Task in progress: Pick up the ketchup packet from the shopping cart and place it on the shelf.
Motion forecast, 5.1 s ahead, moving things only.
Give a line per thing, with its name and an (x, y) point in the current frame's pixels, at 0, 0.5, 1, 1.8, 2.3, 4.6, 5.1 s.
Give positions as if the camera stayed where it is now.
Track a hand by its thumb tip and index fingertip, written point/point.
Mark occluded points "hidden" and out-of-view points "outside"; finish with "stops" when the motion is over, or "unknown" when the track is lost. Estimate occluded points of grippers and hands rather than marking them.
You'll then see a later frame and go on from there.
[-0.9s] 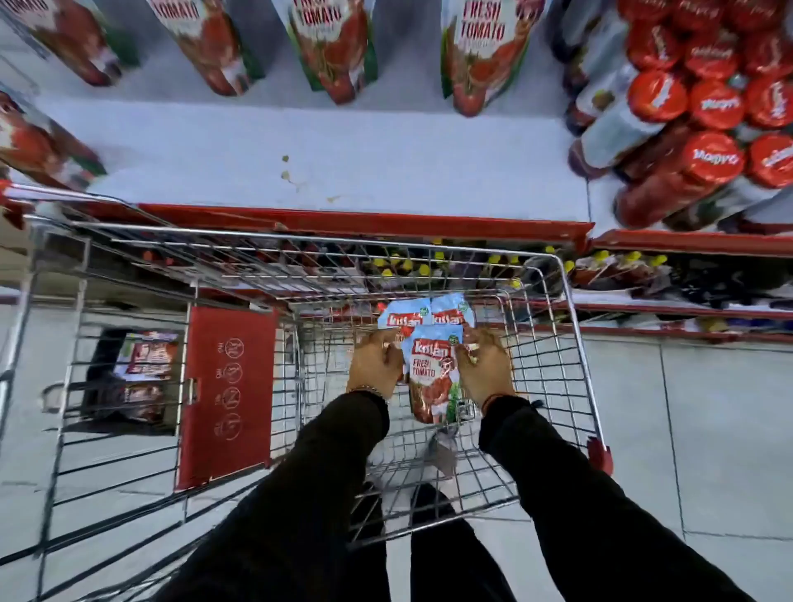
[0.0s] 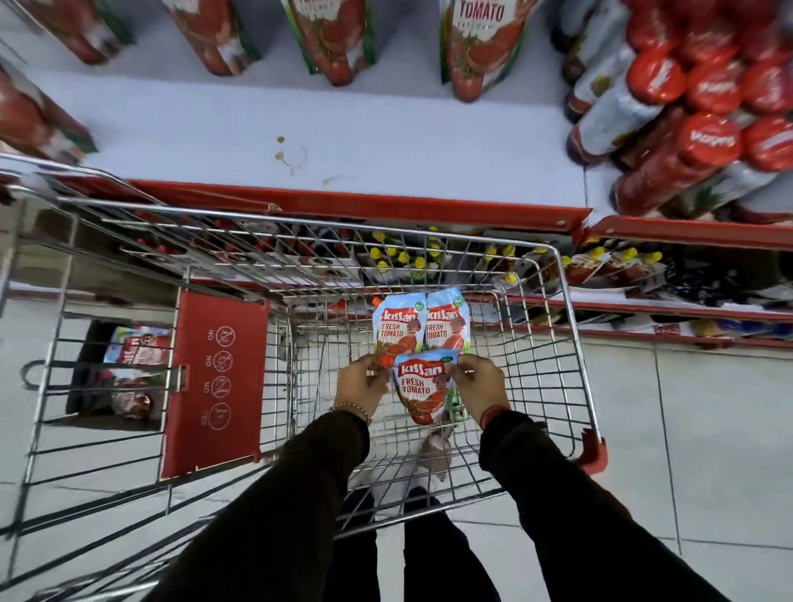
Kissan ketchup pouch: (423, 386) (386, 331) (258, 178) (205, 130) (179, 133) stops
Kissan ketchup pouch: (398, 328) (398, 328) (398, 328) (398, 328) (398, 328) (400, 364) (386, 325)
left hand: (387, 371)/(386, 370) (313, 317)/(316, 310) (57, 117)/(69, 113) (32, 56)/(39, 53) (68, 123)/(15, 78) (368, 357)/(369, 349) (332, 305)/(341, 302)
right hand: (452, 367)/(446, 374) (411, 310)/(408, 310) (213, 110)/(216, 113) (142, 55)/(162, 57) (202, 114)/(204, 106) (442, 353)/(434, 354) (421, 320)/(425, 305)

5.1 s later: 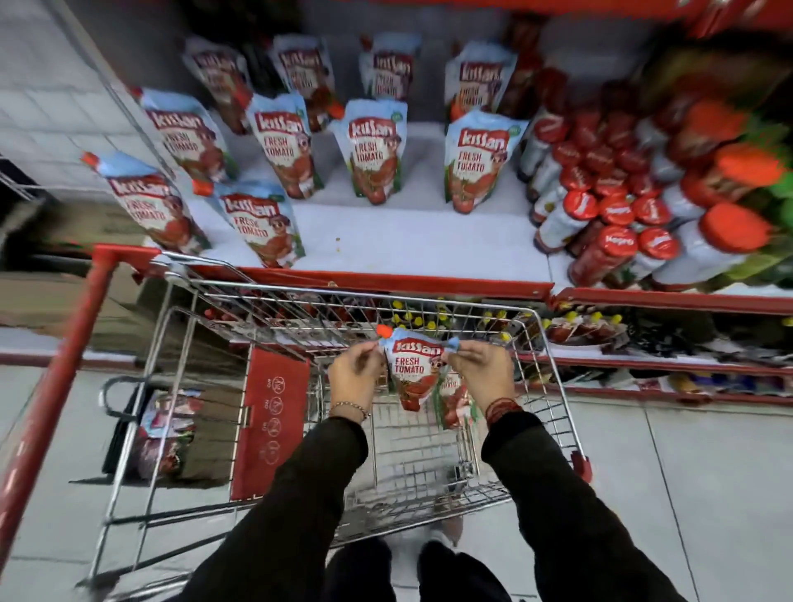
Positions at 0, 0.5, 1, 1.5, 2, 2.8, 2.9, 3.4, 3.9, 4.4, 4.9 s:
Kissan ketchup pouch: (414, 366) (391, 250) (374, 230) (375, 229) (364, 231) stops
Kissan ketchup pouch: (455, 397) (455, 397) (455, 397) (455, 397) (455, 397) (455, 397) (455, 385) (455, 387) (457, 390) (466, 372) (499, 293)
left hand: (377, 350)/(382, 349) (343, 226)/(346, 226) (330, 213)/(333, 214) (334, 217)/(331, 206) (369, 278)/(366, 261) (433, 370)/(435, 371) (434, 370)/(433, 370) (430, 372)/(432, 365) (436, 379)/(436, 379) (440, 353)/(438, 355) (457, 270)/(454, 267)
right hand: (443, 358)/(446, 346) (428, 234)/(437, 224) (405, 215)/(409, 208) (401, 220)/(410, 207) (427, 278)/(433, 263) (480, 370)/(478, 368) (477, 369)/(476, 367) (472, 372)/(474, 370) (479, 373)/(480, 370) (492, 362)/(489, 356) (531, 281)/(535, 273)

